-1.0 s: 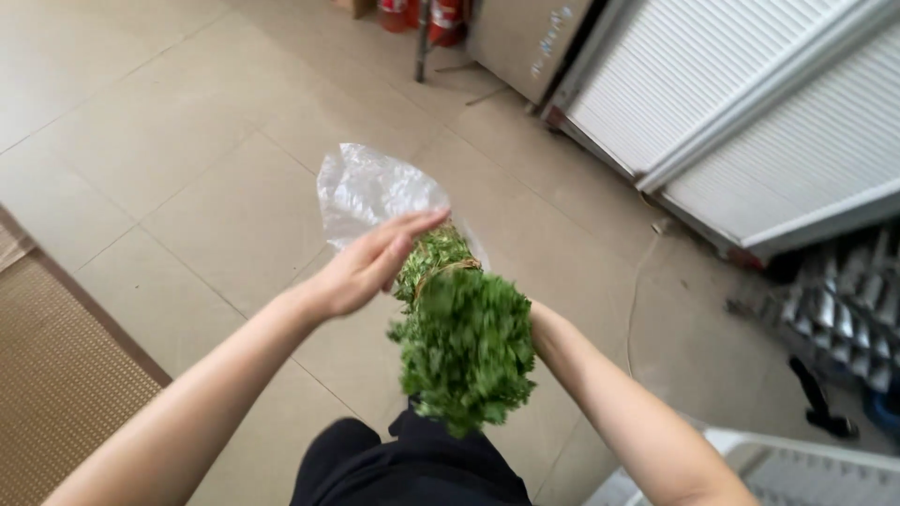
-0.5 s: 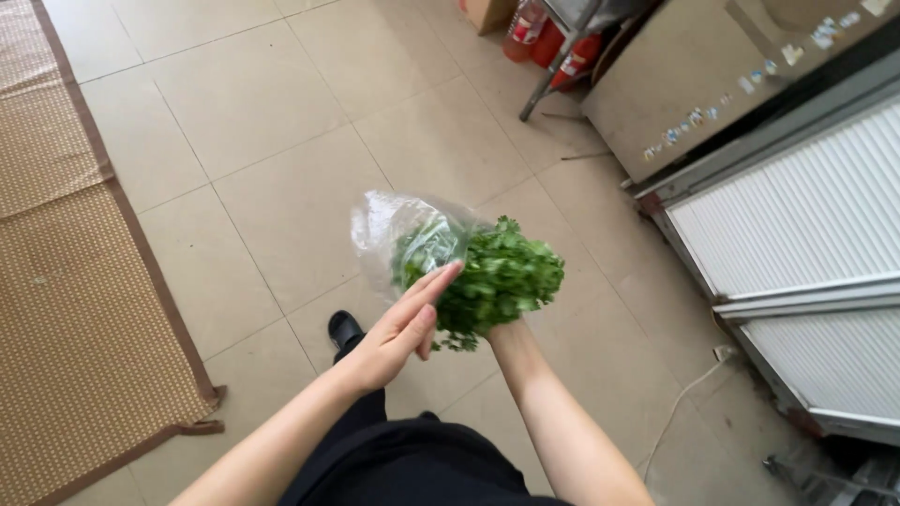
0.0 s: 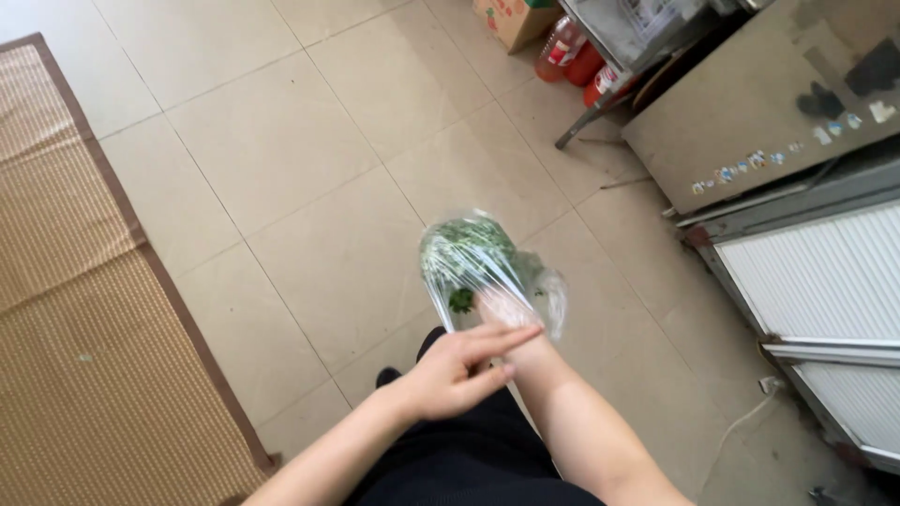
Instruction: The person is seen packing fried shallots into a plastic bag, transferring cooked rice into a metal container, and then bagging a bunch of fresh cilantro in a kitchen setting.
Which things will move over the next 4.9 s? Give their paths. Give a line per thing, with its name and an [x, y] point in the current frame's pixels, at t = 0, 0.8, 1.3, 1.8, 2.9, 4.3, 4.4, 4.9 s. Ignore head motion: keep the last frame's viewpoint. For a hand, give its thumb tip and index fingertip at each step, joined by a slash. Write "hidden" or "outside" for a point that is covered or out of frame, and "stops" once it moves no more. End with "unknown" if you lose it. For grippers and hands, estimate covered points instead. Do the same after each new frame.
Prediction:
bunch of fresh cilantro: [472, 259] outside outside outside outside outside outside outside
clear plastic bag: [485, 274] outside outside outside outside outside outside outside
left hand: [505, 367]/[531, 328] outside outside outside outside outside outside outside
right hand: [456, 264]/[446, 278] [327, 44]/[348, 33] outside outside outside outside outside outside

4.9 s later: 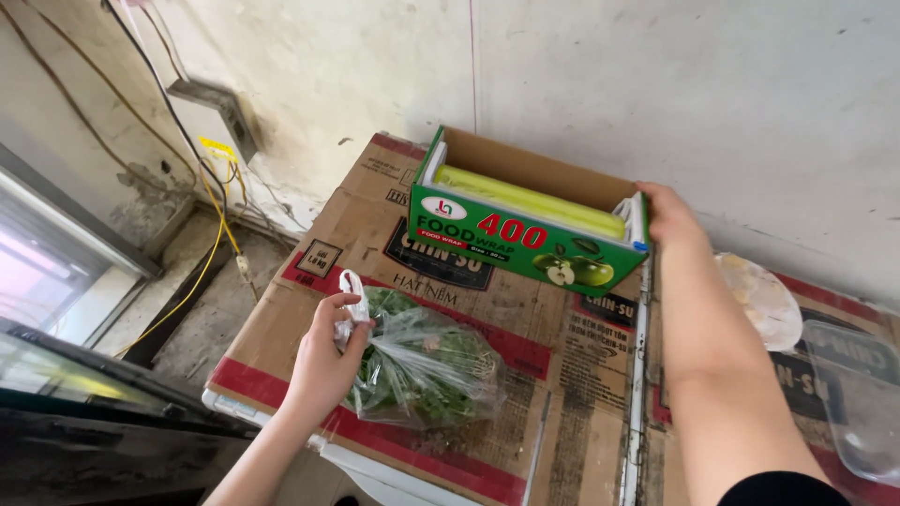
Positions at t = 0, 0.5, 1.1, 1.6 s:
left hand: [362, 331]/[355, 301] [362, 334]/[359, 309] [403, 269]/[380, 254] [446, 166]/[427, 157]
right hand: [637, 184]/[626, 190] [645, 215]/[663, 175] [615, 253]/[653, 264] [663, 267]/[665, 275]

